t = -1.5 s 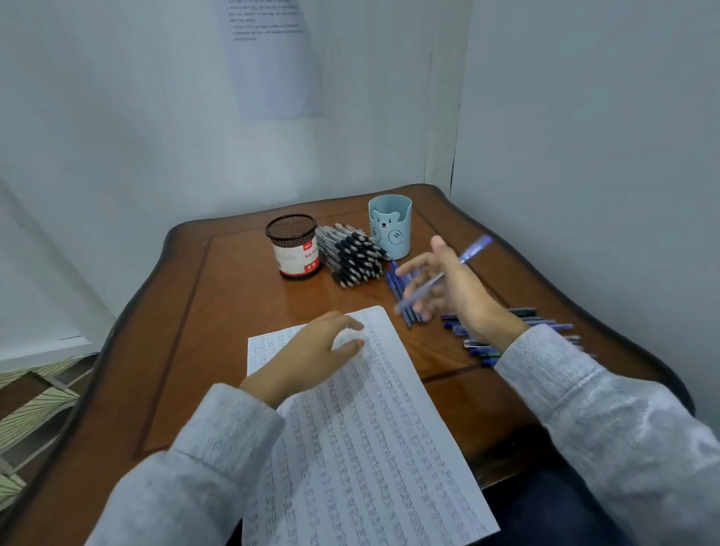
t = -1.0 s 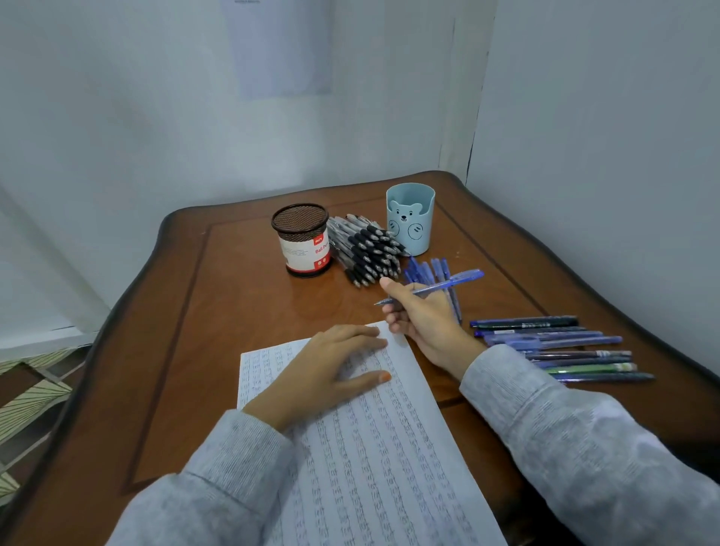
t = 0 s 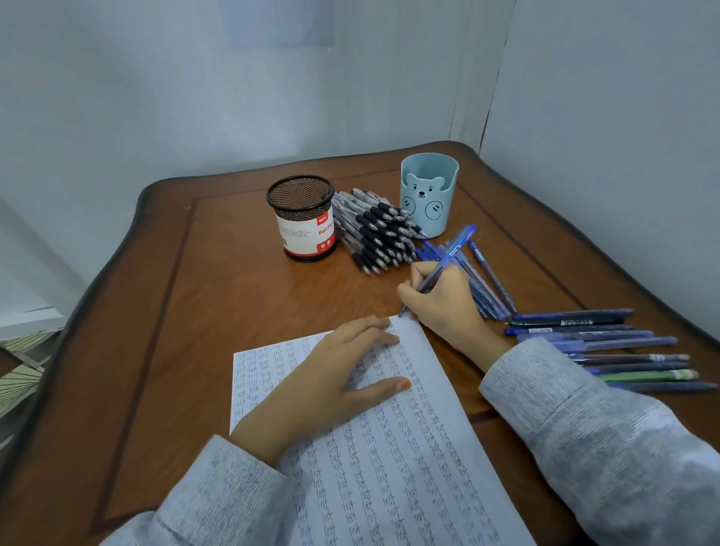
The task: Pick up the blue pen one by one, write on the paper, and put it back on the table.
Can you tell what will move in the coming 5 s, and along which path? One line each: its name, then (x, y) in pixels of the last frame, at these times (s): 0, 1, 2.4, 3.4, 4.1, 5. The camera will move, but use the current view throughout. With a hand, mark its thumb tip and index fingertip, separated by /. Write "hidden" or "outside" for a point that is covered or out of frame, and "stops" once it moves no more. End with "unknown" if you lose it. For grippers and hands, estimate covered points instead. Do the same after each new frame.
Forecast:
blue ballpoint pen: (439, 268) (443, 270) (455, 311) (490, 261) (492, 273) hidden
black pen: (568, 321) (568, 321) (568, 321) (568, 321) (553, 320) (506, 267)
left hand: (407, 384)/(406, 340) (408, 383)/(406, 341) (412, 378)/(405, 339) (445, 362)/(433, 325) (444, 368)/(433, 321) (443, 371)/(434, 321)
right hand: (406, 283)/(420, 299) (410, 288)/(424, 299) (413, 334)/(424, 290) (489, 274)/(490, 270) (527, 321)/(515, 308) (463, 257)/(451, 261)

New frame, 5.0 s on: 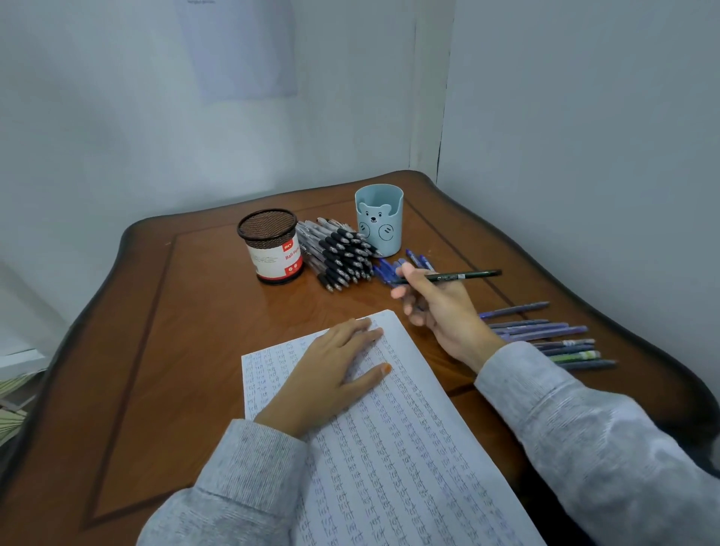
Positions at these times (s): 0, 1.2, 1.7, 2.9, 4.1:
black pen: (447, 277) (407, 274) (413, 273) outside hidden
left hand: (388, 366)/(386, 327) (391, 367)/(384, 327) (367, 343)/(369, 318) unknown
right hand: (403, 270)/(395, 274) (388, 288)/(398, 298) (375, 269)/(382, 294) outside outside

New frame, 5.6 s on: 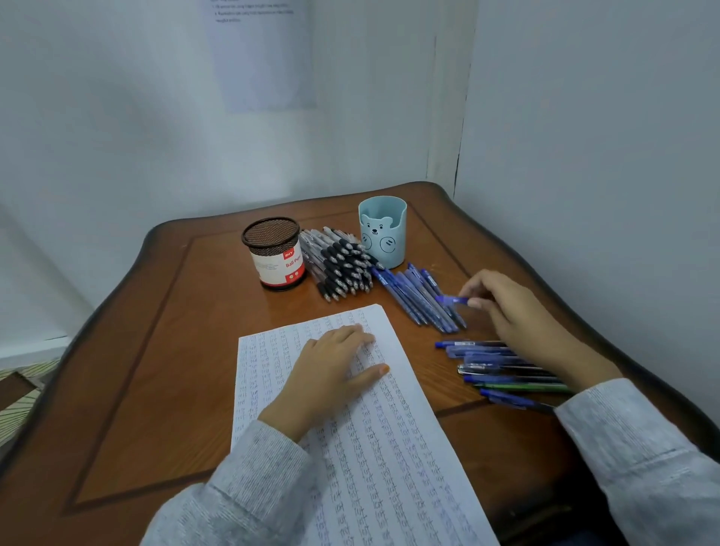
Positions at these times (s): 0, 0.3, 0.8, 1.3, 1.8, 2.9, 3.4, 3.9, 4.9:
blue ballpoint pen: (478, 302) (468, 300) (449, 296) (412, 283) (404, 280) (403, 282) (403, 281) (408, 276) (453, 278)
left hand: (388, 361)/(379, 327) (388, 371)/(384, 337) (377, 375)/(374, 342) (366, 368)/(368, 331) (366, 369)/(366, 328) (364, 370)/(370, 331) (366, 370)/(370, 331) (364, 370)/(369, 331) (397, 361)/(393, 321)
right hand: (468, 302)/(459, 304) (430, 265)/(449, 314) (425, 258)/(395, 264) (372, 277)/(386, 301) (382, 298)/(388, 306) (381, 299)/(385, 307) (383, 299)/(389, 307) (384, 270)/(386, 282) (457, 270)/(439, 278)

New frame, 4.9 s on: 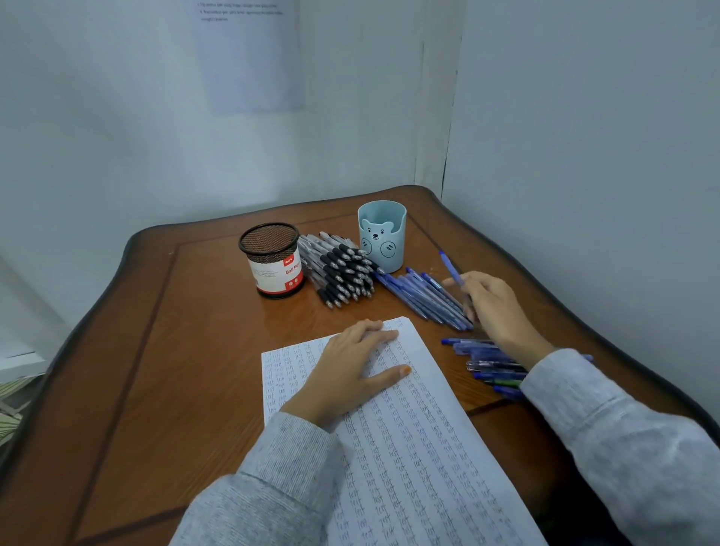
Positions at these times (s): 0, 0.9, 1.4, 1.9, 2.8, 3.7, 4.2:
blue ballpoint pen: (459, 283) (447, 294) hidden hidden hidden hidden hidden
blue ballpoint pen: (489, 341) (490, 344) (448, 290) (452, 294) (426, 289) (416, 290) (417, 291)
left hand: (408, 367)/(400, 327) (406, 368)/(399, 328) (404, 371)/(398, 331) (407, 370)/(398, 331) (388, 380)/(383, 342) stops
right hand: (463, 274)/(443, 283) (454, 336)/(448, 329) (429, 290)/(427, 284) (425, 242)/(408, 272) (394, 276)/(400, 297) (389, 308)/(400, 317) (392, 309)/(402, 318)

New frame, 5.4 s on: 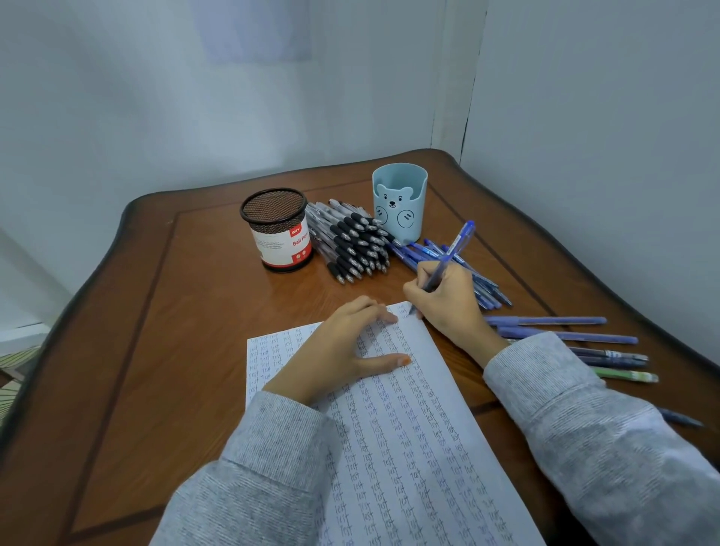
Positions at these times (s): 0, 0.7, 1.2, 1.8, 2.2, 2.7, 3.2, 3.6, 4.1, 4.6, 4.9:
blue ballpoint pen: (443, 265) (467, 288) (511, 264) (469, 266) (461, 260) (471, 271) (471, 271) hidden hidden hidden hidden
light purple-blue pen: (547, 321) (547, 321) (547, 321) (547, 321) (547, 321) (547, 321) (564, 330) (499, 344) (488, 359) (535, 340) (516, 240)
translucent blue pen cap: hidden hidden (493, 320) (493, 320) (493, 320) (493, 320) (496, 319) (424, 327) (412, 334) (399, 322) (407, 338)
left hand: (408, 359)/(400, 318) (411, 357)/(402, 320) (434, 344)/(426, 303) (434, 343)/(426, 303) (433, 343)/(426, 303) (431, 344)/(424, 306) (437, 350)/(429, 314) (440, 331)/(448, 325) (415, 328)/(412, 334) (408, 324)/(411, 319) (420, 341)/(420, 340)
right hand: (414, 282)/(423, 295) (456, 254)/(441, 257) (505, 245)/(489, 251) (462, 254)/(463, 243) (463, 255)/(457, 238) (484, 264)/(474, 258) (520, 314)/(510, 308) (454, 321)/(445, 318) (432, 347)/(408, 322) (494, 295)/(462, 272) (465, 267)/(448, 268)

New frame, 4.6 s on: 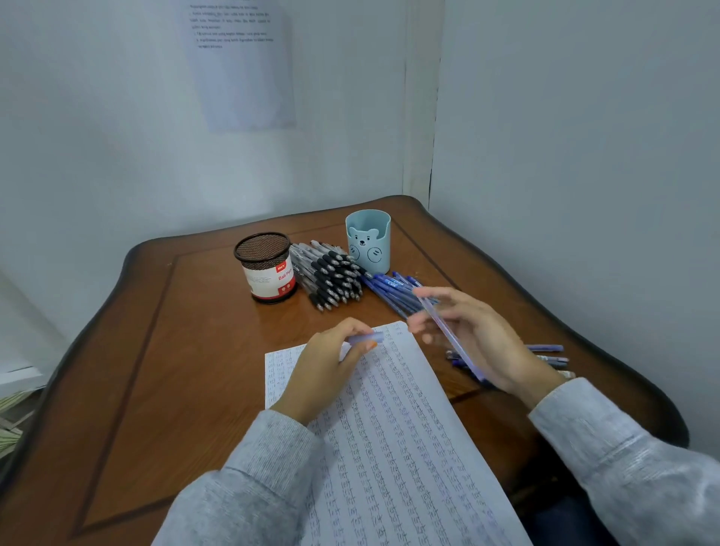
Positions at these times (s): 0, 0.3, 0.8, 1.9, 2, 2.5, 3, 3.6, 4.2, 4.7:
light purple-blue pen: (450, 335) (434, 263) (403, 287) (394, 285) (396, 284) (396, 285) (398, 285) (383, 279) (361, 294) (356, 288)
translucent blue pen cap: (366, 338) (374, 352) (354, 353) (355, 354) (356, 354) (356, 353) (357, 353) (337, 322) (338, 328) (331, 321)
left hand: (373, 339)/(376, 336) (385, 354)/(385, 353) (360, 355)/(363, 346) (359, 354)/(363, 340) (360, 354)/(364, 341) (359, 354)/(363, 339) (362, 355)/(364, 338) (345, 323)/(346, 317) (342, 330)/(351, 323) (341, 323)/(347, 316)
right hand: (439, 311)/(412, 294) (417, 290)/(405, 292) (378, 302)/(390, 308) (389, 304)/(396, 313) (390, 304)/(397, 313) (391, 306)/(397, 311) (393, 304)/(397, 312) (390, 285)/(380, 300) (359, 324)/(352, 316) (373, 307)/(367, 296)

